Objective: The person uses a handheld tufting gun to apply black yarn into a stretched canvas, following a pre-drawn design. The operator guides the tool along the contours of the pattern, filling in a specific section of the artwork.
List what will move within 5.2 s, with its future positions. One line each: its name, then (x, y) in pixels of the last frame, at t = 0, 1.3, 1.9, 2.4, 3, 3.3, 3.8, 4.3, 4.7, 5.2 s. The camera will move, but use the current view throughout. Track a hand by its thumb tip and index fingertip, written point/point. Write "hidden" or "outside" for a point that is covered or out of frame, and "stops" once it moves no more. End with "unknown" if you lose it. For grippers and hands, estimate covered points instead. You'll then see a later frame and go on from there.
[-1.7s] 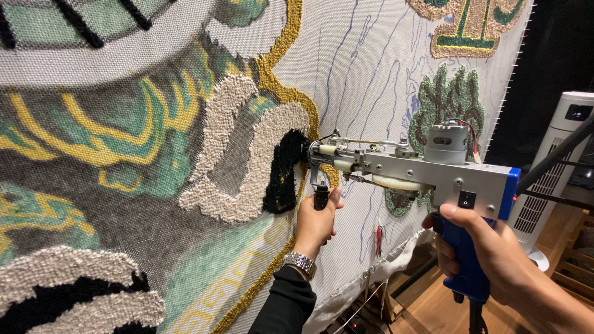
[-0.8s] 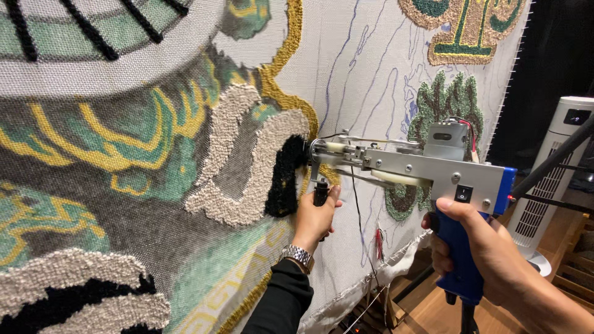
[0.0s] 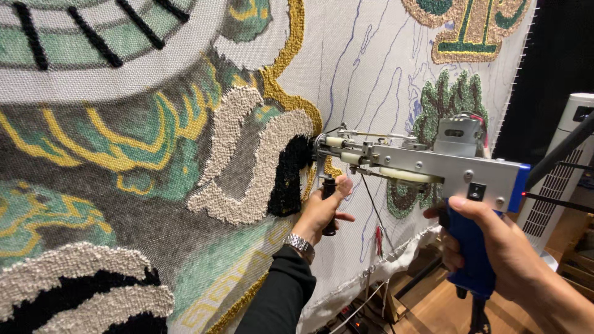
silver and blue tufting gun: (444, 172) (481, 192) (475, 187) (435, 184) (426, 185) (426, 180) (429, 179) (472, 181) (496, 192) (502, 208)
left hand: (345, 183)/(344, 181) (375, 213)/(377, 217) (371, 212)/(372, 218) (349, 198)/(350, 202) (341, 191)/(341, 196) (340, 189)/(340, 192) (342, 185)/(341, 193) (367, 204)/(370, 191) (383, 210)/(380, 209) (376, 221)/(372, 221)
right hand: (456, 203)/(434, 217) (503, 220)/(472, 237) (495, 219)/(476, 242) (450, 216)/(437, 242) (437, 213)/(422, 238) (435, 209)/(419, 232) (437, 207)/(419, 231) (490, 214)/(459, 228) (520, 227)/(479, 234) (529, 248)/(478, 245)

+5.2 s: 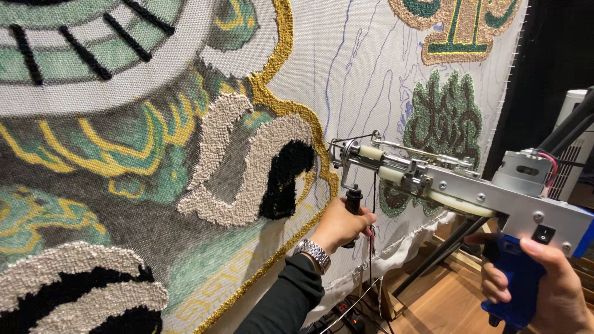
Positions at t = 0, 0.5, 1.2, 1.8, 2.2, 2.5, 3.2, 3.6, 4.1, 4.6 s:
silver and blue tufting gun: (499, 204) (479, 199) (469, 196) (430, 186) (418, 187) (420, 182) (428, 183) (463, 202) (510, 201) (484, 209)
left hand: (374, 218)/(370, 218) (377, 218)/(376, 211) (374, 217)/(372, 208) (349, 203)/(349, 200) (340, 199)/(339, 202) (340, 191)/(338, 195) (345, 191)/(343, 184) (364, 197)/(366, 197) (392, 209)/(388, 201) (385, 220)/(379, 216)
right hand: (525, 244)/(475, 241) (504, 235)/(470, 241) (491, 229)/(460, 242) (444, 215)/(424, 240) (425, 214)/(409, 237) (431, 211)/(409, 229) (440, 211)/(415, 228) (480, 237)/(460, 245) (537, 239)/(487, 242) (513, 242)/(478, 251)

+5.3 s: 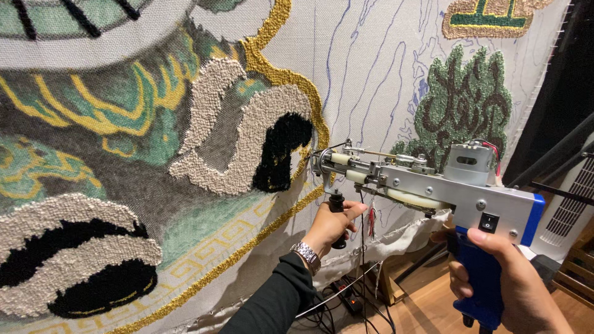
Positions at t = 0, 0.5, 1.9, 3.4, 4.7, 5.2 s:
silver and blue tufting gun: (453, 196) (434, 192) (408, 188) (495, 184) (470, 184) (461, 182)
left hand: (364, 207)/(362, 210) (355, 202)/(354, 201) (334, 186)/(337, 187) (377, 186)/(382, 183) (368, 207)/(370, 214) (360, 209)/(365, 214)
right hand: (471, 232)/(446, 242) (450, 228)/(431, 234) (414, 220)/(414, 228) (518, 222)/(473, 222) (492, 217)/(460, 222) (481, 214)/(452, 221)

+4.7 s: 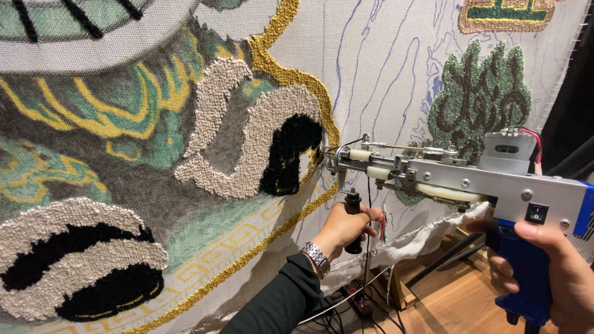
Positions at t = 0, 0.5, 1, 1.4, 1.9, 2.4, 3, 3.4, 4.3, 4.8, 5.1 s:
silver and blue tufting gun: (492, 187) (481, 185) (462, 183) (421, 189) (414, 188) (418, 188) (449, 183) (512, 188) (491, 186) (491, 185) (486, 185)
left hand: (378, 211)/(380, 218) (370, 213)/(375, 218) (363, 199)/(364, 202) (342, 190)/(342, 189) (330, 186)/(329, 191) (334, 182)/(334, 188) (356, 188)/(351, 177) (385, 190)/(394, 190) (375, 193)/(380, 192) stops
right hand: (517, 224)/(479, 228) (504, 222)/(471, 227) (479, 218)/(462, 235) (429, 226)/(428, 247) (419, 221)/(401, 235) (423, 219)/(404, 236) (462, 220)/(439, 233) (537, 230)/(492, 229) (514, 225)/(481, 226) (514, 224)/(478, 226) (509, 224)/(477, 225)

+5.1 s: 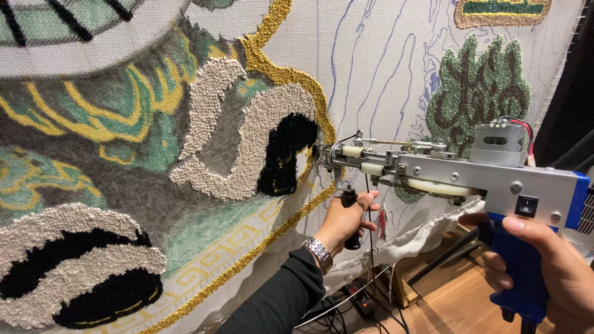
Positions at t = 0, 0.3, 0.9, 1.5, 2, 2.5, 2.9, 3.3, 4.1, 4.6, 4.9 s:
silver and blue tufting gun: (483, 181) (478, 180) (427, 186) (426, 186) (424, 186) (425, 185) (426, 181) (427, 178) (426, 173) (436, 172) (477, 181)
left hand: (369, 194)/(375, 193) (368, 196)/(374, 195) (346, 183)/(347, 186) (342, 178)/(342, 183) (340, 176)/(341, 180) (340, 173)/(343, 180) (339, 172)/(341, 179) (338, 167)/(339, 179) (336, 162)/(339, 170) (341, 163)/(342, 169) (365, 177)/(360, 163)
right hand: (507, 220)/(475, 222) (498, 219)/(469, 224) (439, 226)/(431, 226) (436, 221)/(429, 236) (434, 224)/(423, 236) (434, 221)/(427, 233) (433, 217)/(415, 229) (431, 209)/(409, 222) (431, 205)/(406, 224) (446, 213)/(421, 227) (493, 223)/(460, 233)

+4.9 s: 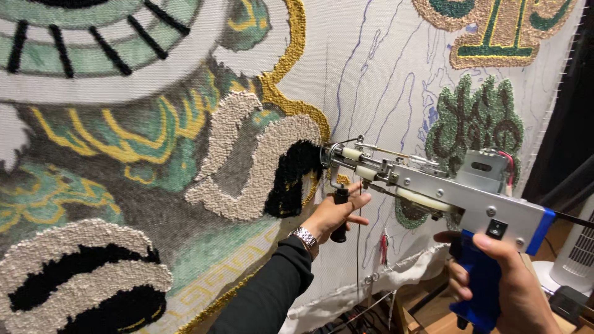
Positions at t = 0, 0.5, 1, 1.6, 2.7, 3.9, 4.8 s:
silver and blue tufting gun: (464, 201) (524, 205) (485, 215) (495, 215) (474, 224) (471, 236) (463, 237)
left hand: (365, 197)/(360, 184) (391, 198)/(389, 203) (372, 219)/(367, 213) (376, 217)/(376, 216) (363, 243)/(367, 244) (359, 241)/(363, 246) (357, 241)/(362, 251)
right hand: (480, 240)/(452, 249) (557, 252)/(495, 245) (509, 250)/(475, 255) (517, 248)/(490, 259) (496, 255)/(470, 270) (474, 282)/(467, 281) (472, 283)/(460, 277)

